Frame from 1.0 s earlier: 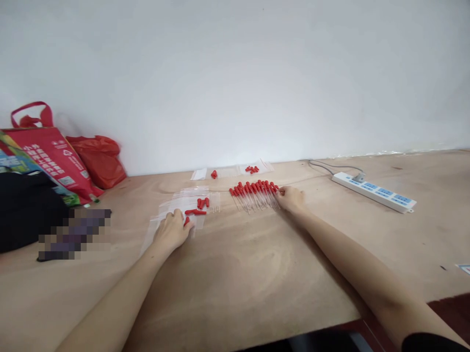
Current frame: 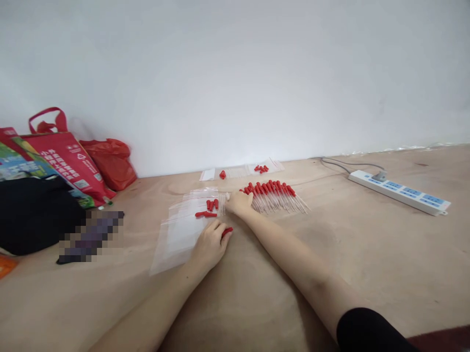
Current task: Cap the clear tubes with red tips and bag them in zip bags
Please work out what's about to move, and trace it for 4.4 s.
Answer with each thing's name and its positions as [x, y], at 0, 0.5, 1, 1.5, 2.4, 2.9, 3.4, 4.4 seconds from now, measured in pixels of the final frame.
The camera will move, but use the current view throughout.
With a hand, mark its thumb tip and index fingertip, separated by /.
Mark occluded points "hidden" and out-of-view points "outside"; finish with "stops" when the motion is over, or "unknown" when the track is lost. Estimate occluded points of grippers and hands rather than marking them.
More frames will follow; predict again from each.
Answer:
red rubber tip: [227, 231] [238, 235] [242, 236] [244, 241] [247, 240] [292, 189] [290, 189] hidden
clear tube: hidden [266, 225] [258, 234] [257, 237] [255, 238] [298, 199] [296, 199] hidden
left hand: [228, 231]/[230, 233] [240, 236]/[241, 235] [244, 237]/[246, 237] [247, 240]/[248, 244] [249, 240]/[248, 242] [235, 233]/[237, 228] [235, 234]/[237, 229] [211, 216]/[213, 216]
right hand: [229, 201]/[231, 202] [269, 227]/[269, 229] [265, 237]/[263, 238] [264, 239]/[260, 241] [257, 240]/[256, 243] [290, 193]/[287, 195] [285, 193]/[286, 194] [241, 205]/[241, 202]

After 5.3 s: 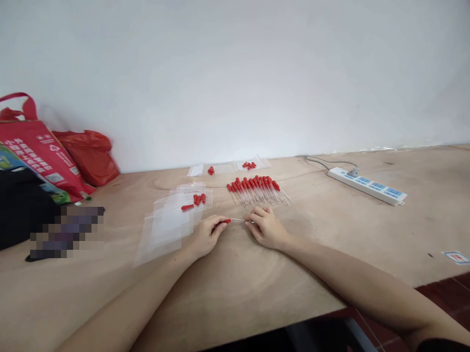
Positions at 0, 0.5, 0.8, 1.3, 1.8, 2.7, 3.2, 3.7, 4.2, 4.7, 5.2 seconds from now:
red rubber tip: [225, 221] [223, 226] [222, 232] [226, 236] [230, 215] [218, 192] [218, 194] stops
clear tube: [241, 221] [238, 225] [239, 229] [238, 232] [243, 221] hidden hidden hidden [231, 202] stops
red rubber tip: [187, 207] [187, 207] [187, 207] [187, 207] [187, 207] [187, 207] [196, 211] [199, 215] [217, 223] [220, 223] [221, 226]
left hand: [225, 224]/[231, 223] [227, 226]/[230, 229] [229, 232]/[232, 236] [232, 235]/[232, 239] [214, 219]/[215, 213] [190, 208]/[192, 209] [198, 214]/[201, 211] [203, 215]/[204, 216] [220, 223]/[222, 224] [224, 226]/[227, 226] [227, 227]/[229, 229]
right hand: [248, 224]/[245, 224] [246, 228]/[241, 229] [246, 228]/[242, 229] [242, 231]/[243, 236] [245, 222]/[246, 226] [223, 196]/[224, 196] [215, 197]/[215, 200] unknown

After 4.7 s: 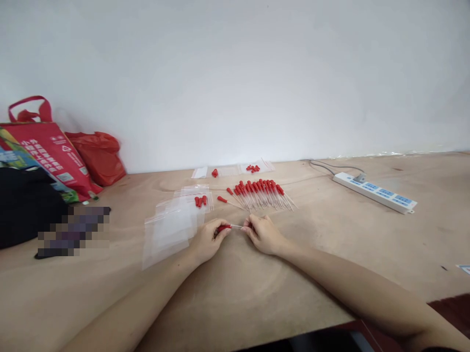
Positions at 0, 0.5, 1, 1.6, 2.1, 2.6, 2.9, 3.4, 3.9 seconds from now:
red rubber tip: [222, 199] [222, 199] [222, 199] [222, 199] [222, 199] [229, 193] hidden hidden hidden
red rubber tip: [224, 227] [226, 230] [228, 237] [229, 211] [228, 196] [232, 190] hidden hidden hidden
clear tube: [238, 226] [239, 229] [240, 234] [242, 215] hidden hidden hidden hidden hidden
red rubber tip: hidden hidden hidden hidden hidden hidden hidden [200, 194] [220, 224]
clear tube: hidden hidden hidden hidden hidden hidden hidden [214, 196] [244, 216]
left hand: [228, 229]/[231, 229] [230, 231]/[233, 232] [234, 237]/[235, 239] [216, 218]/[215, 209] [199, 214]/[197, 208] [198, 211]/[196, 206] [201, 198]/[199, 195] [205, 194]/[204, 194] [223, 225]/[220, 222]
right hand: [244, 228]/[245, 230] [244, 231]/[246, 234] [243, 232]/[245, 239] [244, 218]/[241, 219] [232, 201]/[235, 203] [230, 196]/[236, 195] [214, 200]/[219, 202] [213, 199]/[218, 201] [253, 221]/[245, 219]

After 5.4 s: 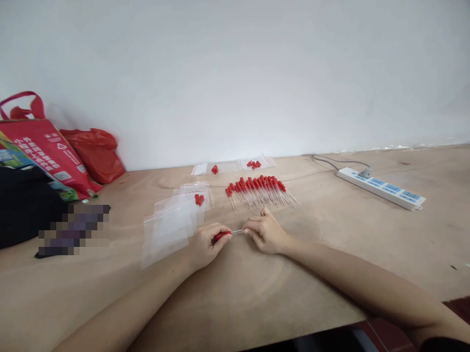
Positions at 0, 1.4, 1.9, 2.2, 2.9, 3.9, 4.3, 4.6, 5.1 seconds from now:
red rubber tip: [222, 235] [237, 187] hidden hidden hidden hidden hidden hidden hidden
red rubber tip: hidden hidden hidden hidden [201, 192] [222, 223] [223, 230] [224, 239] [225, 242]
clear tube: hidden hidden hidden hidden [253, 200] [238, 224] [239, 228] [240, 234] [238, 238]
left hand: [229, 235]/[231, 236] [221, 229]/[223, 224] [220, 230]/[224, 224] [221, 230]/[224, 225] [204, 194]/[202, 196] [228, 226]/[223, 222] [231, 233]/[233, 234] [233, 240]/[235, 243] [235, 243]/[236, 247]
right hand: [246, 231]/[245, 236] [234, 192]/[237, 190] [212, 197]/[216, 198] [214, 197]/[216, 199] [263, 209]/[256, 205] [249, 229]/[241, 228] [248, 231]/[239, 230] [250, 232]/[241, 233] [245, 237]/[244, 245]

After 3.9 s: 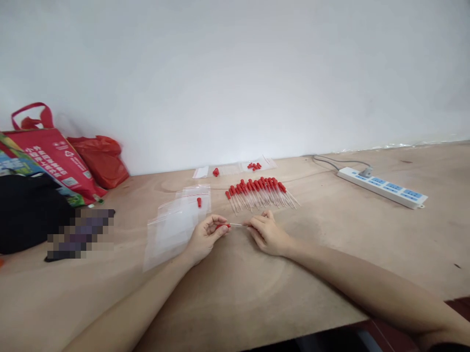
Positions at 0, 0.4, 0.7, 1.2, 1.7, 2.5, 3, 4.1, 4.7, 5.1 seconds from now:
red rubber tip: [224, 225] [225, 231] [226, 240] [227, 243] [256, 196] [229, 196] hidden hidden hidden hidden
clear tube: [239, 225] [240, 229] [241, 235] [240, 239] hidden hidden hidden hidden hidden hidden
red rubber tip: [199, 202] [199, 202] [199, 202] [199, 202] [199, 202] [199, 202] [196, 199] [224, 226] [224, 235] [227, 241]
clear tube: hidden hidden hidden hidden hidden hidden hidden [241, 223] [239, 233] [242, 237]
left hand: [229, 228]/[225, 223] [233, 234]/[234, 235] [235, 241]/[237, 244] [237, 244]/[238, 248] [212, 222]/[213, 213] [190, 212]/[190, 211] [202, 200]/[200, 199] [227, 231]/[219, 225] [230, 236]/[234, 237] [233, 242]/[236, 245]
right hand: [251, 230]/[243, 229] [249, 232]/[241, 232] [252, 233]/[242, 234] [247, 238]/[246, 246] [254, 200]/[253, 204] [229, 200]/[230, 202] [210, 200]/[214, 196] [247, 227]/[243, 228] [247, 233]/[246, 238] [246, 237]/[248, 242]

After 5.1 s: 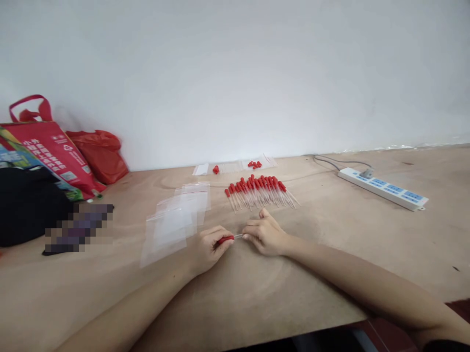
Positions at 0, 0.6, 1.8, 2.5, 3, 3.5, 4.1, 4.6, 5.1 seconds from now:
red rubber tip: [225, 239] [232, 220] hidden hidden hidden hidden hidden hidden hidden
clear tube: [240, 236] [245, 223] hidden hidden hidden hidden hidden hidden hidden
clear zip bag: hidden [162, 242] [238, 221] [233, 229] [245, 234] [243, 239] [247, 237] stops
spare clear zip bags: hidden [171, 227] [228, 220] [216, 232] [224, 236] [183, 213] [176, 220] stops
clear tube with red tip: hidden hidden hidden hidden hidden hidden hidden [259, 177] [282, 206]
left hand: [232, 240]/[235, 243] [222, 226]/[222, 214] [231, 236]/[235, 226] [229, 225]/[223, 211] [241, 230]/[239, 211] [183, 214]/[177, 212] [243, 255]/[248, 234] [239, 256]/[243, 238] [238, 253]/[242, 232]
right hand: [244, 235]/[246, 240] [247, 221]/[249, 226] [260, 219]/[259, 215] [252, 236]/[246, 230] [249, 234]/[248, 228] [260, 222]/[260, 213] [261, 189]/[263, 191] [259, 173]/[259, 175] [288, 191]/[289, 193]

